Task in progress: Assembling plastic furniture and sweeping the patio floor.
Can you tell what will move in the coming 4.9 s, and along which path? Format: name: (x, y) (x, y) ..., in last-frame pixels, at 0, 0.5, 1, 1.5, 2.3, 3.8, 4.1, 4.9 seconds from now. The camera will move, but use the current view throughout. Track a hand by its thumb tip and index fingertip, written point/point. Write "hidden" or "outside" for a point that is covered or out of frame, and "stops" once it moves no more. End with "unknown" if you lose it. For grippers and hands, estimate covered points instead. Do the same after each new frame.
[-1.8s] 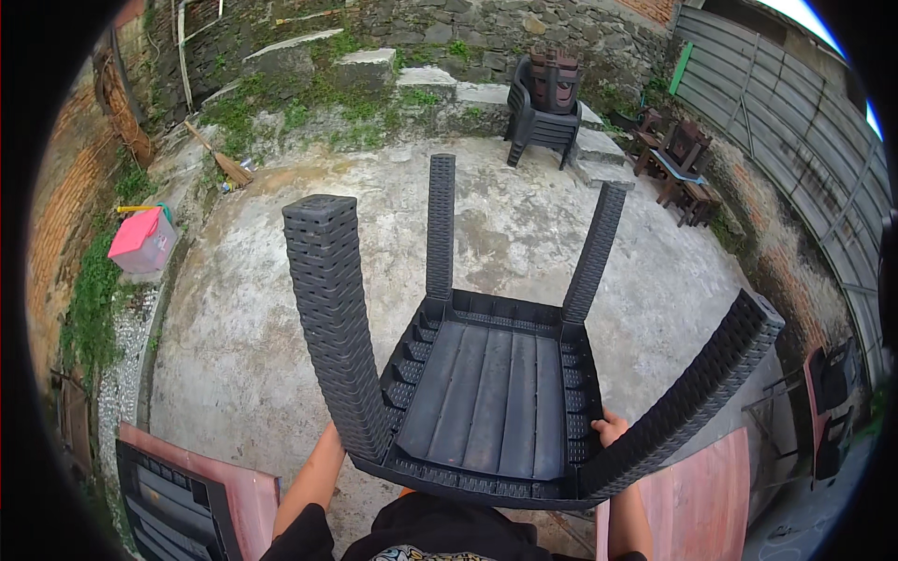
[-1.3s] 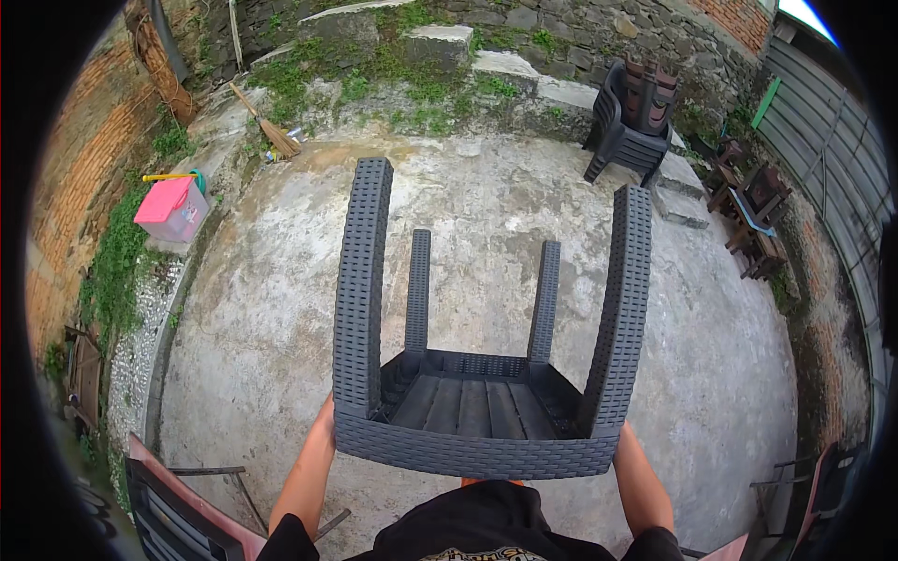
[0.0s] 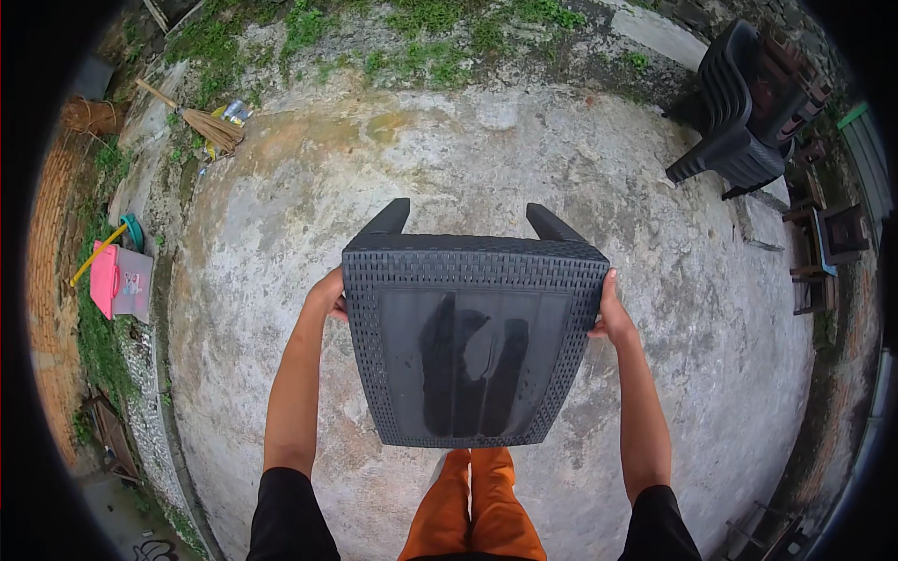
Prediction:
black rattan-pattern plastic table: (470, 358) (469, 267) (460, 257) (468, 259) (473, 263) (473, 263) (473, 263) hidden
left hand: (360, 268)/(362, 285) (373, 231)/(370, 226) (364, 258)/(370, 274) (373, 257)/(379, 273) (363, 297)/(355, 296) (589, 441)/(584, 432) (558, 436)/(550, 435) (728, 292)/(721, 293)
right hand: (609, 270)/(594, 288) (563, 229)/(564, 234) (553, 241)/(548, 248) (562, 254)/(558, 268) (576, 306)/(576, 309) (648, 532)/(650, 529) (728, 460)/(729, 453) (761, 392)/(758, 388)

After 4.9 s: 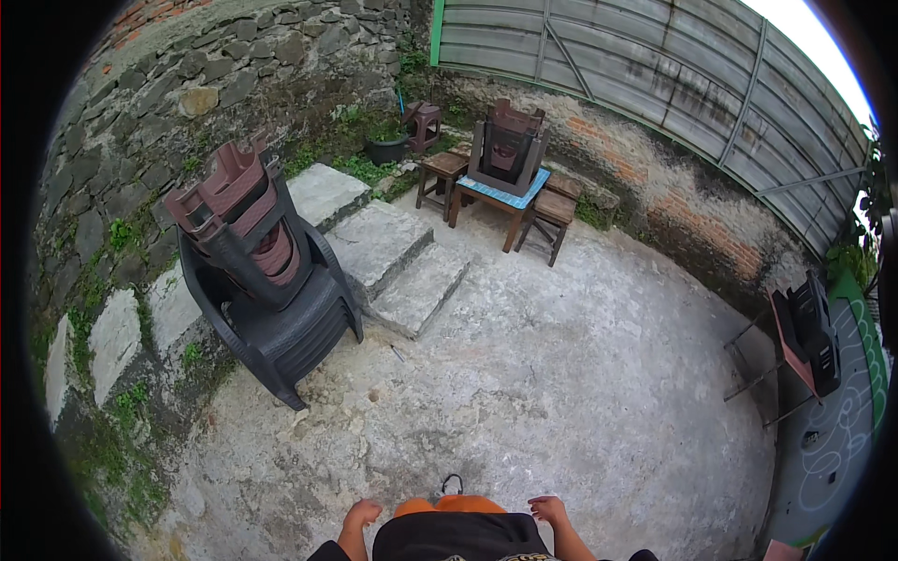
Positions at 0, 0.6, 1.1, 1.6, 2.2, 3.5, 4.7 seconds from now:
stack of maroon and black plastic stools: (509, 140) (509, 140) (509, 140) (509, 140) (510, 143) (523, 98) (446, 122)
left hand: (381, 509)/(380, 511) (406, 353)/(404, 357) (449, 273)/(447, 276) (483, 175)/(482, 181) (502, 148)/(493, 157) (509, 101)/(504, 100) (428, 131)/(426, 133)
right hand: (533, 506)/(527, 504) (539, 377)/(535, 376) (562, 291)/(560, 294) (562, 137)/(562, 142) (541, 143)/(539, 146) (554, 100)/(549, 102) (473, 116)/(471, 118)

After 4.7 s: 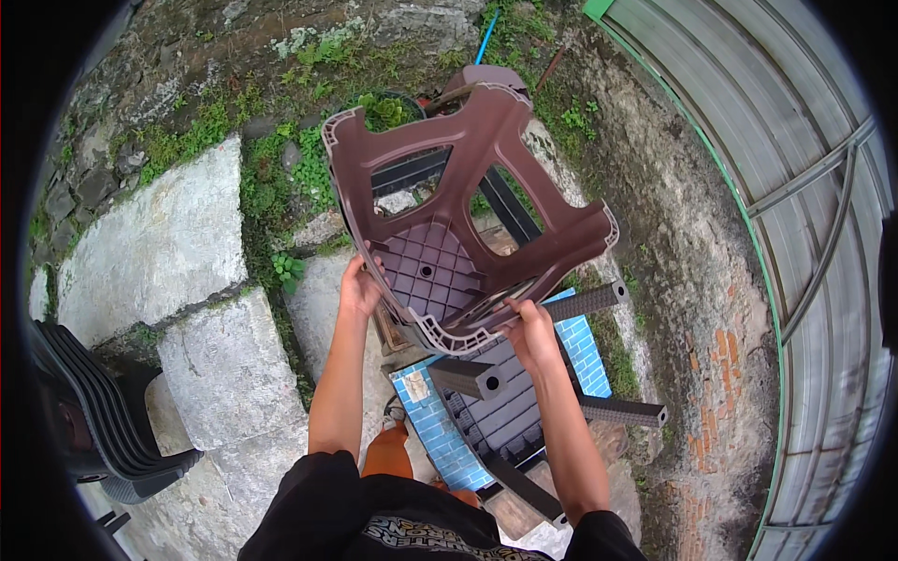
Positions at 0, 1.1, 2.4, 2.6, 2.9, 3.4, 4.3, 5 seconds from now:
small brown plastic table: (516, 400) (550, 380) (515, 475) (510, 504) (475, 556) outside outside outside
left hand: (362, 249)/(369, 238) (420, 364)/(417, 370) (424, 454)/(432, 460) (423, 496)/(437, 497) (407, 543)/(423, 536) outside unknown
right hand: (516, 302)/(510, 298) (537, 480)/(534, 478) (556, 514)/(540, 508) (580, 507)/(561, 505) (563, 499)/(546, 500) outside outside outside

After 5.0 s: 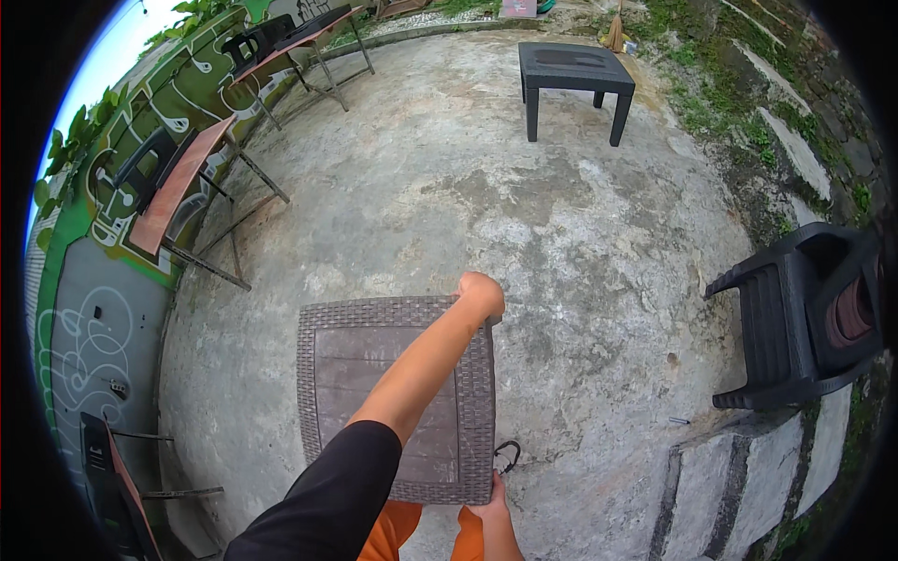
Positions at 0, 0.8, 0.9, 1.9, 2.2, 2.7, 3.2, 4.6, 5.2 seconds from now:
black rattan-pattern plastic table: (574, 65) (574, 65) (574, 65) (574, 65) (574, 65) (574, 65) (570, 71) (464, 72) (461, 71)
small brown plastic table: (397, 397) (425, 360) stops
left hand: (489, 311)/(480, 306) (394, 495)/(397, 486) (386, 500)/(389, 495) (502, 402)/(504, 394) (484, 283)/(479, 282) (518, 92)/(514, 100) (523, 72)/(520, 86) (427, 68)/(418, 66) (522, 103)/(524, 113)
right hand: (495, 472)/(474, 464) (527, 471)/(522, 471) (533, 475)/(530, 475) (684, 295)/(680, 288) (641, 181)/(638, 183) (640, 100)/(646, 108) (630, 77)/(627, 92) (520, 63)/(525, 81) (529, 57)/(525, 64)

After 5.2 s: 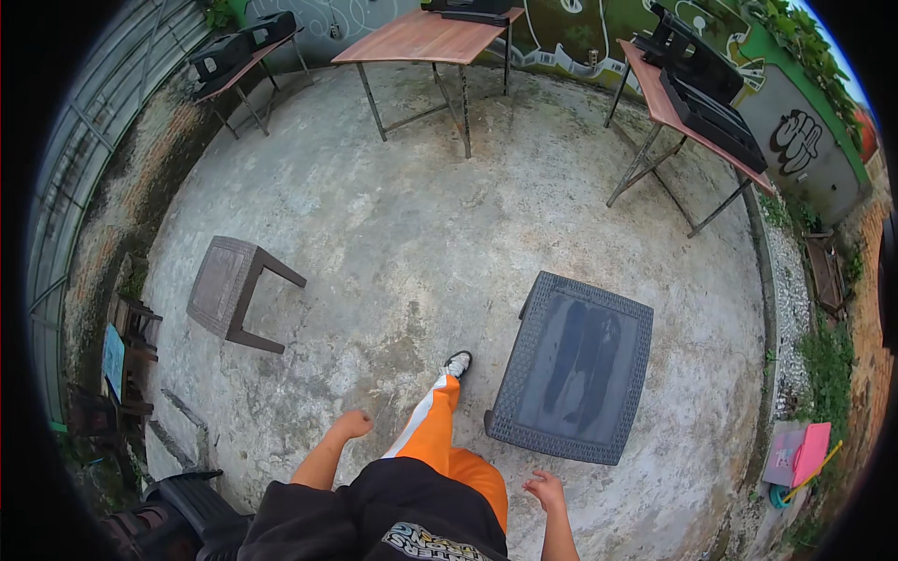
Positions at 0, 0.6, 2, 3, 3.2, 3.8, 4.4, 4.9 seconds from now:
black rattan-pattern table leg: hidden hidden (714, 106) (721, 112) (723, 114) (733, 118) (742, 52) (738, 50)
left hand: (372, 424)/(369, 422) (356, 420)/(356, 420) (546, 131)/(550, 135) (686, 121)/(688, 105) (685, 120)/(687, 104) (713, 132)/(712, 110) (732, 104)/(712, 93) (703, 108)/(691, 98)
right hand: (527, 482)/(533, 472) (496, 416)/(501, 412) (615, 213)/(615, 216) (756, 163)/(753, 163) (742, 144)/(739, 147) (738, 128)/(731, 137) (733, 49)/(720, 46) (725, 69)/(706, 45)

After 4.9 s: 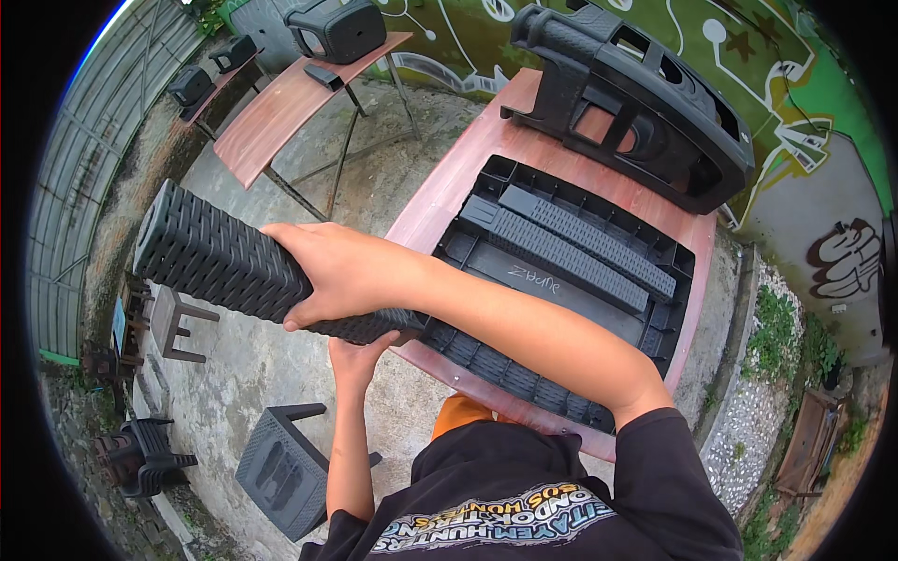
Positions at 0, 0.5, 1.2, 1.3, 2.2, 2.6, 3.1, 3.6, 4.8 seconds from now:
black rattan-pattern table leg: (274, 278) (278, 288) (288, 326) (285, 326) (278, 318) (279, 323) (296, 352) (302, 358) (343, 273)
left hand: (393, 334)/(369, 308) (405, 323)/(381, 306) (412, 328)/(385, 315) (413, 333)/(384, 318) (399, 346)/(380, 336) (410, 341)/(387, 331) (399, 350)/(383, 329) (409, 351)/(389, 336) (426, 418)/(381, 406)
right hand: (293, 329)/(266, 239) (312, 322)/(279, 266) (348, 337)/(303, 293) (345, 337)/(302, 293) (346, 310)/(313, 269) (347, 309)/(313, 269) (355, 331)/(319, 289) (371, 336)/(330, 295) (574, 298)/(576, 259)

